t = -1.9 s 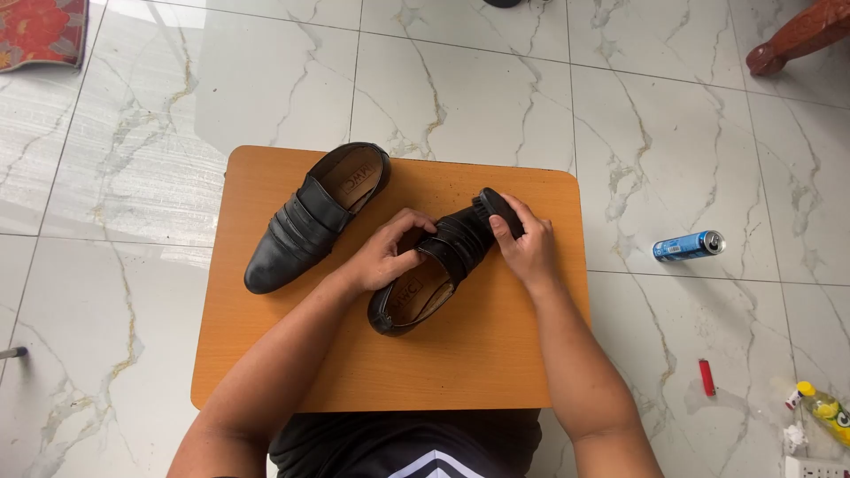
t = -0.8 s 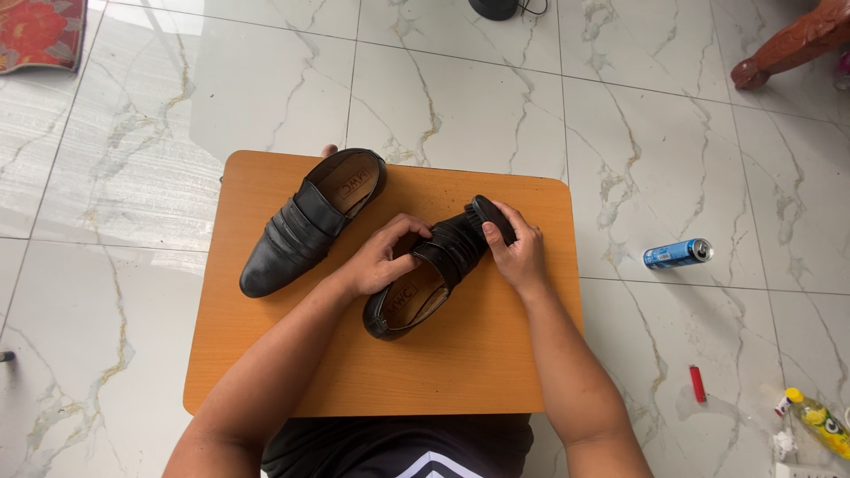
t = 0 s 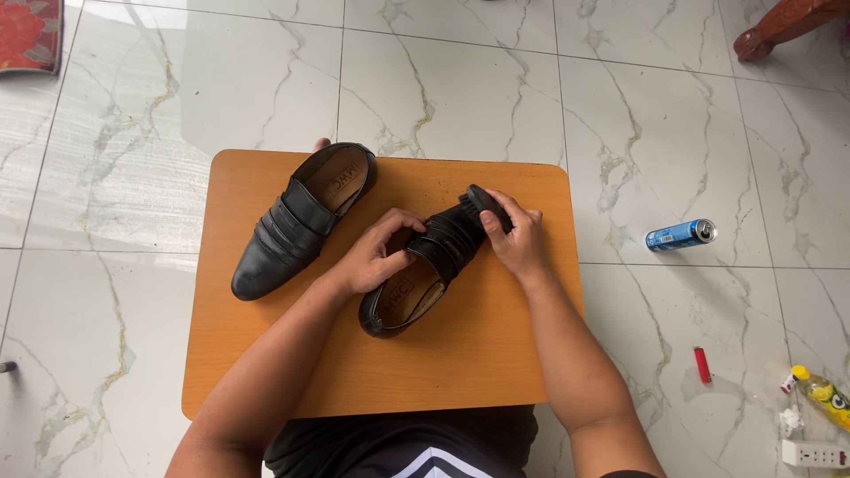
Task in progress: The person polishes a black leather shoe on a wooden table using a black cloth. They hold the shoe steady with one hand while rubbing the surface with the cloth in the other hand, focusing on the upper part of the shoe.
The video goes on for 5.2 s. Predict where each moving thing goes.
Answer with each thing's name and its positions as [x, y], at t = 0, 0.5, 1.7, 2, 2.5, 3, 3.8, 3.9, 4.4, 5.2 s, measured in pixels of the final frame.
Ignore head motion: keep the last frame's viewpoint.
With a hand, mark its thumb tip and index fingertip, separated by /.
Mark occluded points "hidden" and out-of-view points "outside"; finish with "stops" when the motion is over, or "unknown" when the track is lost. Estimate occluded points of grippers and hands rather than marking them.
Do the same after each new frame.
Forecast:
black oval shoe brush: [489, 208] [492, 204] [492, 210] [479, 221] [472, 230] [491, 209] [487, 208] [486, 206] [474, 218] [482, 205]
right hand: [482, 213]/[485, 192] [482, 215]/[493, 187] [483, 219]/[490, 196] [467, 231]/[474, 203] [462, 243]/[466, 215] [475, 216]/[488, 190] [478, 209]/[487, 190] [478, 208]/[484, 189] [463, 228]/[474, 199] [477, 210]/[481, 190]

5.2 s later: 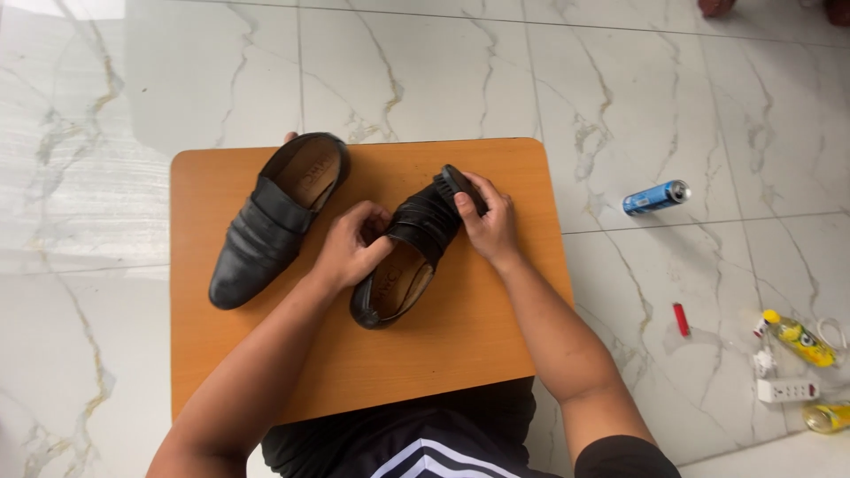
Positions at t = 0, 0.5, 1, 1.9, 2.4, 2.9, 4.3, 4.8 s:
right hand: [458, 196]/[460, 175] [446, 221]/[458, 182] [462, 199]/[466, 172] [449, 211]/[455, 178] [449, 211]/[459, 178] [463, 193]/[469, 170] stops

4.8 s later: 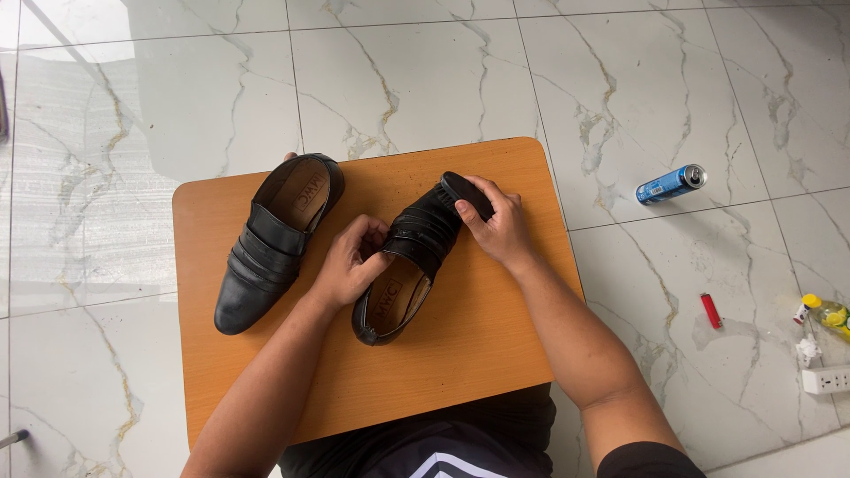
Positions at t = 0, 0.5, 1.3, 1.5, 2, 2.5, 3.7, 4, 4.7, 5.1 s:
black oval shoe brush: [466, 197] [444, 223] [453, 208] [453, 209] [453, 209] [467, 199] [451, 213] [448, 218] [461, 202] [466, 198]
right hand: [457, 200]/[461, 181] [430, 239]/[438, 198] [443, 220]/[446, 189] [444, 219]/[446, 189] [443, 219]/[446, 189] [454, 206]/[464, 181] [440, 229]/[446, 190] [440, 237]/[444, 196] [449, 218]/[462, 180] [452, 214]/[465, 176]

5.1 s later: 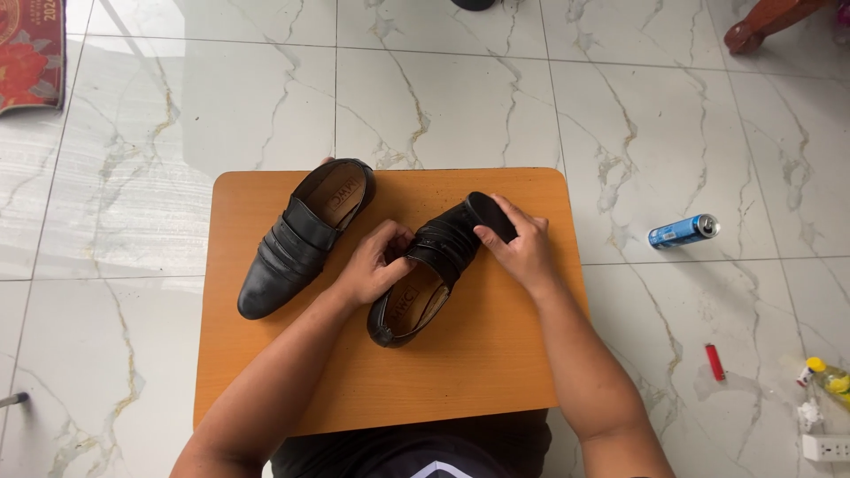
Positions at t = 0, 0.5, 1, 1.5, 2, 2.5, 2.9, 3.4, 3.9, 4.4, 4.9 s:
black oval shoe brush: [491, 216] [486, 221] [479, 220] [485, 214] [483, 221] [479, 219] [480, 221] [482, 223] [471, 232] [486, 208] [479, 214]
left hand: [410, 259]/[413, 239] [409, 259]/[412, 237] [408, 261]/[404, 249] [412, 259]/[407, 248] [412, 259]/[410, 256] [413, 260]/[411, 254] [411, 260]/[414, 248] [409, 261]/[416, 250] [412, 262]/[428, 248] [417, 262]/[434, 239] [414, 260]/[431, 239]
right hand: [477, 229]/[492, 195] [473, 239]/[487, 200] [464, 232]/[480, 196] [472, 224]/[489, 191] [468, 232]/[484, 196] [465, 231]/[480, 196] [465, 233]/[481, 197] [464, 233]/[480, 198] [457, 249]/[470, 213] [481, 211]/[489, 193] [467, 224]/[479, 193]

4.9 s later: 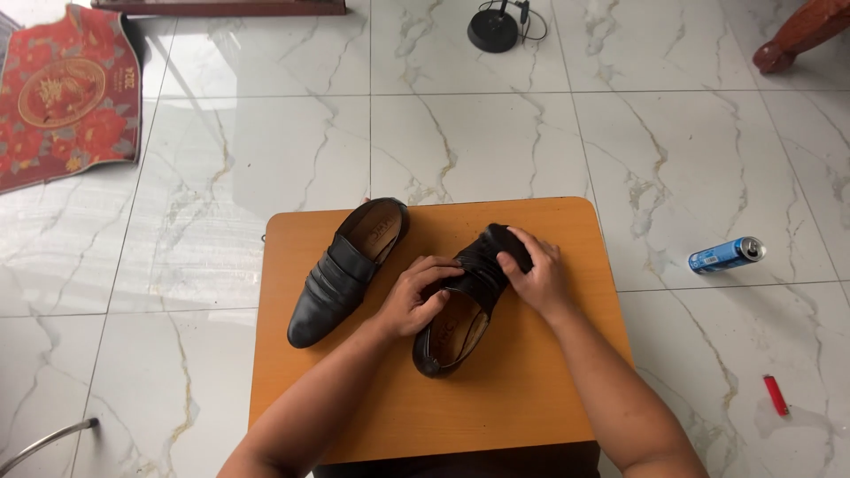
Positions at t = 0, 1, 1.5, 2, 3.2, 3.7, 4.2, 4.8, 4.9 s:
left hand: [447, 291]/[463, 271] [442, 283]/[444, 272] [443, 288]/[447, 264] stops
right hand: [497, 256]/[509, 227] [492, 268]/[503, 235] [505, 250]/[513, 228] [488, 270]/[500, 239] [491, 273]/[501, 238] [505, 261]/[514, 231] [499, 263]/[499, 237] [500, 246]/[506, 226] [491, 256]/[502, 228]

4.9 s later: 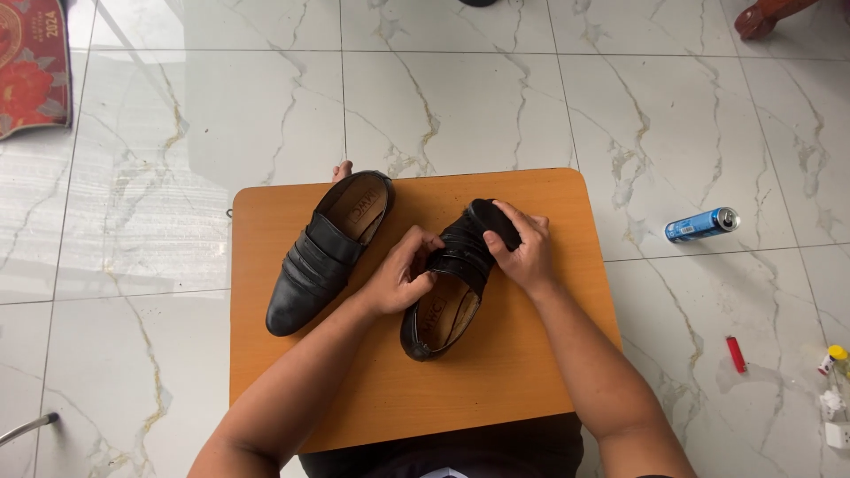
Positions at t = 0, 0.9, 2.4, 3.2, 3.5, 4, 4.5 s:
black oval shoe brush: [494, 224] [501, 232] [512, 213] [513, 225] [511, 221] [501, 224] [490, 234]
left hand: [432, 275]/[441, 246] outside/[615, 464] outside/[652, 466] [585, 410]/[560, 403] [472, 298]/[448, 242] [439, 273]/[450, 247] [440, 271]/[449, 245]
right hand: [484, 234]/[493, 203] [495, 245]/[494, 213] [509, 219]/[513, 197] [511, 232]/[511, 209] [505, 223]/[510, 205] [492, 229]/[498, 206] [484, 245]/[485, 211]

